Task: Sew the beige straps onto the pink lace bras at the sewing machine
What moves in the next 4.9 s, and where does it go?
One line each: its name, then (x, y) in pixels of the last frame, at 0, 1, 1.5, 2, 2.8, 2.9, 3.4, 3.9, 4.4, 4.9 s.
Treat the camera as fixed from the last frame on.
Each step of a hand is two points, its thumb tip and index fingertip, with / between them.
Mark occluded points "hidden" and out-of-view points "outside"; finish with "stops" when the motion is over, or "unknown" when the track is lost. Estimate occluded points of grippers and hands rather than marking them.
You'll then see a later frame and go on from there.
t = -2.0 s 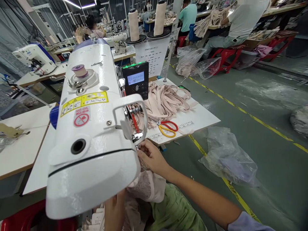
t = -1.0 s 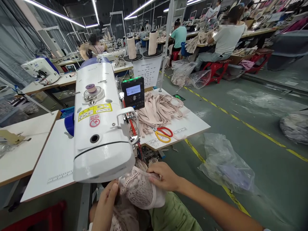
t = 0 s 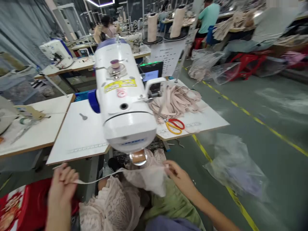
pink lace bra with strap: (147, 178) (151, 173) (139, 181) (141, 184) (136, 181) (135, 181) (137, 180) (137, 179) (137, 183) (139, 178)
right hand: (165, 169)/(163, 168) (152, 160)/(151, 164) (146, 181)/(146, 177) (149, 194)/(149, 186) (146, 177)/(142, 177) (146, 176)/(143, 176) (151, 183)/(151, 184) (152, 182)/(152, 183) (154, 175)/(151, 176) (155, 180)/(154, 176)

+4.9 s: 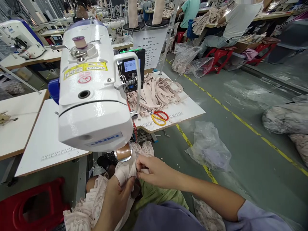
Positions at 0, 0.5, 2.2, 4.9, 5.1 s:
pink lace bra with strap: (125, 176) (125, 176) (110, 167) (130, 159) (128, 159)
left hand: (136, 176)/(137, 165) (136, 172)/(137, 171) (121, 167)/(123, 153) (125, 165)/(121, 147) (126, 166)/(121, 148)
right hand: (141, 175)/(140, 171) (137, 173)/(137, 174) (127, 151)/(123, 146) (130, 133)/(129, 128) (131, 136)/(130, 132)

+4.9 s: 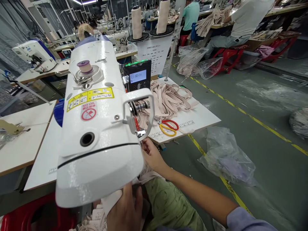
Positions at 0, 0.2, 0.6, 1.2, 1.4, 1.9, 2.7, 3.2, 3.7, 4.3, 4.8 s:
pink lace bra with strap: (140, 180) (138, 180) (128, 184) (146, 189) (135, 197) (135, 203) (145, 188) (139, 196) (135, 204) (129, 205) (131, 202)
red and yellow scissors: (167, 127) (167, 127) (167, 127) (167, 127) (167, 127) (167, 127) (165, 126) (174, 202) (161, 205) (156, 209) (167, 194)
right hand: (138, 148)/(137, 142) (140, 151)/(138, 146) (142, 159)/(141, 155) (154, 201)/(155, 204) (146, 199)/(146, 201) (143, 198)/(141, 189) (168, 126)/(165, 122) (181, 208)/(169, 190) (163, 211)/(154, 197) (160, 217)/(149, 199) (167, 197)/(159, 185)

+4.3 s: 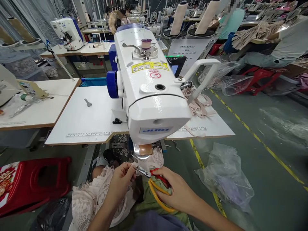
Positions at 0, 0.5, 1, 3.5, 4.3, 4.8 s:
pink lace bra with strap: (135, 173) (137, 172) (139, 178) (157, 161) (140, 160) (132, 156)
red and yellow scissors: (156, 184) (168, 177) (182, 124) stops
left hand: (136, 165)/(136, 173) (132, 163)/(131, 175) (147, 174)/(151, 182) (145, 165)/(145, 147) (146, 164)/(141, 145) (147, 164)/(141, 146)
right hand: (159, 191)/(151, 175) (168, 178)/(162, 168) (152, 178)/(147, 173) (146, 130)/(145, 131) (157, 135)/(154, 134) (154, 139)/(152, 137)

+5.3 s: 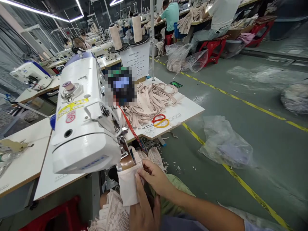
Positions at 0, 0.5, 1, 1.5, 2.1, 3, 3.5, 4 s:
pink lace bra with strap: (130, 183) (146, 197) (135, 201) (165, 193) (148, 163) stops
pink lace bra: hidden hidden hidden (107, 226) (107, 226) outside (155, 187) (156, 176)
left hand: (151, 196)/(138, 178) (140, 204)/(144, 185) (135, 210)/(142, 215) (140, 189)/(141, 183) (148, 174)/(145, 169) outside (144, 178)/(147, 181) (144, 178)/(144, 173)
right hand: (138, 169)/(137, 170) (145, 198)/(147, 200) (148, 201)/(144, 202) (177, 187)/(168, 179) (160, 164)/(158, 148) outside (166, 186)/(170, 185) (139, 113)/(142, 117)

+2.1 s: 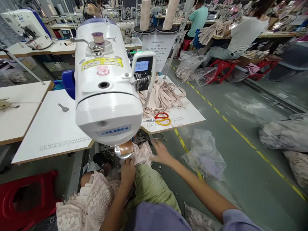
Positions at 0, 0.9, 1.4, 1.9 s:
pink lace bra: (91, 202) outside (151, 173) (152, 165)
left hand: (137, 163)/(135, 158) outside (140, 164)/(140, 168) (139, 163)/(138, 160)
right hand: (151, 157)/(152, 142) outside (161, 175)/(165, 175) (147, 103)/(148, 108)

